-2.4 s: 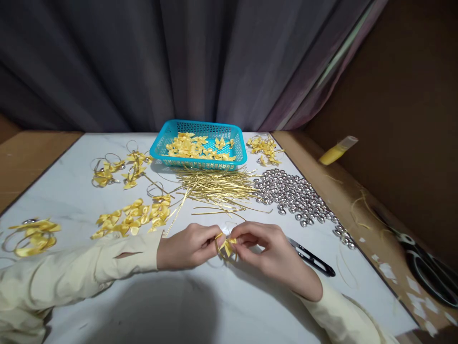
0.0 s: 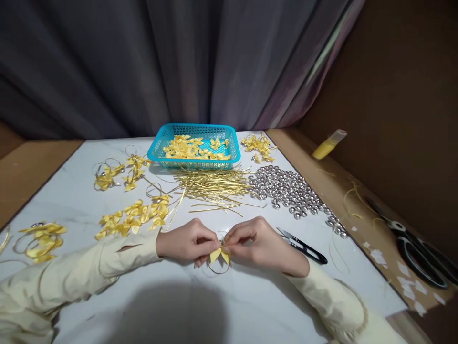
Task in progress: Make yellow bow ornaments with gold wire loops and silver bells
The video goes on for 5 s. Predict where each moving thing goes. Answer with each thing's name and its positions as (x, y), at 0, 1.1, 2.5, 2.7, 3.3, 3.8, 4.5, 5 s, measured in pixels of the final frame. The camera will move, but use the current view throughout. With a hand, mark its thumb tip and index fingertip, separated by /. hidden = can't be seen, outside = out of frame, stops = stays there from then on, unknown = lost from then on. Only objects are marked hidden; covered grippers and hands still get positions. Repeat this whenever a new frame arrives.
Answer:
yellow bow ornament with gold loop and silver bell: (220, 253) (221, 247) (220, 239) (221, 240) (220, 242) (221, 245) (220, 242) (220, 239)
left hand: (221, 246)/(208, 262) (218, 242)/(207, 255) (211, 242)/(210, 249) (212, 244)/(213, 248) (213, 246)/(213, 249) (210, 249)/(213, 250) (211, 245)/(213, 250) (212, 242)/(215, 246)
right hand: (226, 249)/(222, 255) (225, 240)/(225, 243) (229, 238)/(225, 231) (227, 239)/(224, 237) (226, 241)/(224, 243) (225, 245)/(224, 246) (231, 240)/(227, 247) (227, 244)/(223, 245)

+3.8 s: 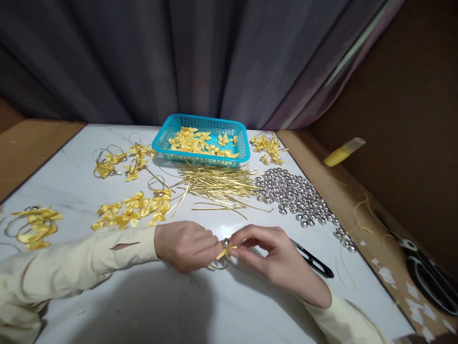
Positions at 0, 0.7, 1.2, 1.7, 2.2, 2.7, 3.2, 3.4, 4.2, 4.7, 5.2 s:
yellow bow ornament with gold loop and silver bell: (226, 250) (225, 247) (225, 244) (226, 243) (227, 245) (227, 242) (226, 243) (228, 242) (226, 238) (226, 243) (225, 247)
left hand: (213, 253)/(216, 254) (216, 250)/(216, 254) (217, 246)/(218, 250) (223, 240)/(217, 252) (222, 241)/(219, 253) (224, 238)/(214, 253) (223, 239)/(214, 253) (224, 238)/(214, 252) (223, 233)/(212, 248) (223, 241)/(212, 254) (223, 242)/(208, 254)
right hand: (232, 251)/(230, 253) (238, 247)/(233, 255) (234, 250)/(229, 252) (233, 246)/(227, 249) (229, 242)/(231, 245) (229, 241)/(233, 243) (229, 243)/(234, 239) (237, 228)/(240, 226) (259, 215)/(251, 214) (250, 220)/(245, 212) (228, 248)/(225, 244)

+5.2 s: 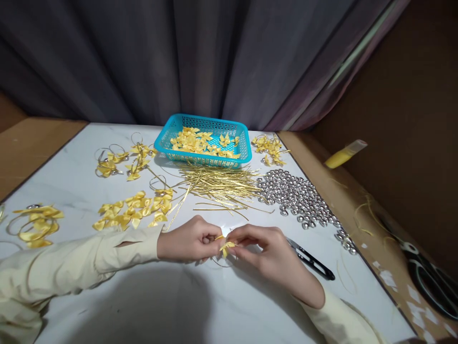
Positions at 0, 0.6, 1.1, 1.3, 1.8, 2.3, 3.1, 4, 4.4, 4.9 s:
right hand: (230, 249)/(226, 244) (234, 257)/(227, 251) (230, 255)/(229, 254) (230, 252)/(230, 257) (226, 258)/(230, 260) (230, 255)/(231, 260) (228, 253)/(232, 259) (231, 252)/(241, 263) (230, 253)/(243, 261) (231, 253)/(245, 262)

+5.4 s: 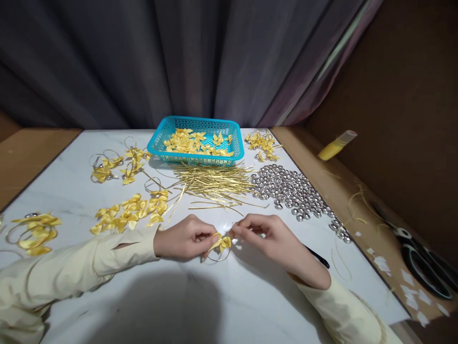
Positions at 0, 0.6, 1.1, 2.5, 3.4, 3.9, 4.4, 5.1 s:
yellow bow ornament with gold loop and silver bell: (222, 243) (222, 241) (222, 240) (221, 223) stops
left hand: (218, 239)/(210, 255) (219, 237)/(208, 255) (218, 236)/(209, 253) (219, 218)/(201, 240) (218, 219)/(200, 241) (218, 219)/(201, 240) (218, 220)/(202, 240) (218, 215)/(199, 242)
right hand: (233, 228)/(235, 240) (254, 211)/(263, 234) (247, 210)/(253, 190) (231, 237)/(227, 247) (233, 237)/(228, 248) (233, 238)/(229, 249) (229, 238)/(227, 252) (229, 235)/(225, 250)

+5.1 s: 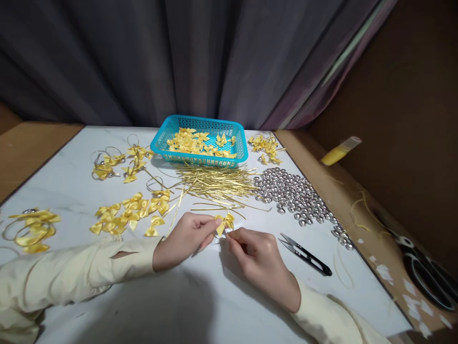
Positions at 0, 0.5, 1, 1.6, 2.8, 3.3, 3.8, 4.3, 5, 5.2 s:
yellow bow ornament with gold loop and silver bell: (225, 224) (225, 225) (226, 228) (225, 224) (226, 223) (226, 224) (227, 225) (227, 228) (228, 232) (229, 232)
left hand: (221, 218)/(202, 245) (221, 221)/(200, 248) (223, 223)/(200, 249) (220, 221)/(198, 250) (220, 221)/(200, 248) (220, 225)/(201, 252) (222, 222)/(200, 248) (221, 229)/(209, 257) (221, 234)/(223, 246) (219, 238)/(228, 241)
right hand: (233, 238)/(228, 254) (230, 240)/(229, 256) (232, 240)/(225, 252) (232, 240)/(225, 250) (235, 241)/(226, 247) (232, 239)/(228, 254) (236, 238)/(227, 246) (233, 235)/(226, 244) (235, 238)/(221, 244) (237, 238)/(220, 245)

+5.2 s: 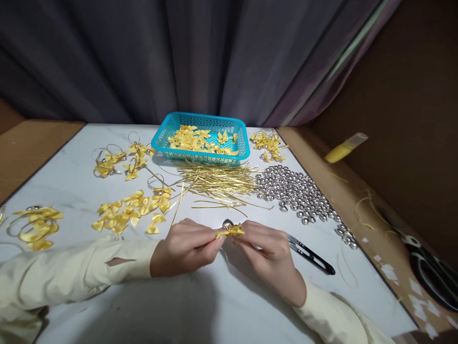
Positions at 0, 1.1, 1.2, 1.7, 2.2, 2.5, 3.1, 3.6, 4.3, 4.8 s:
left hand: (220, 235)/(230, 239) (222, 222)/(202, 253) (222, 222)/(202, 253) (223, 227)/(214, 248) (221, 226)/(222, 233) (221, 226)/(221, 233) (220, 225)/(215, 243) (227, 222)/(220, 244) (227, 219)/(210, 240) (226, 218)/(213, 238)
right hand: (239, 236)/(222, 242) (234, 238)/(229, 251) (234, 239)/(229, 252) (233, 237)/(229, 254) (236, 237)/(227, 240) (237, 237)/(228, 243) (236, 239)/(225, 245) (239, 241)/(228, 243) (238, 241)/(232, 254) (238, 240)/(232, 252)

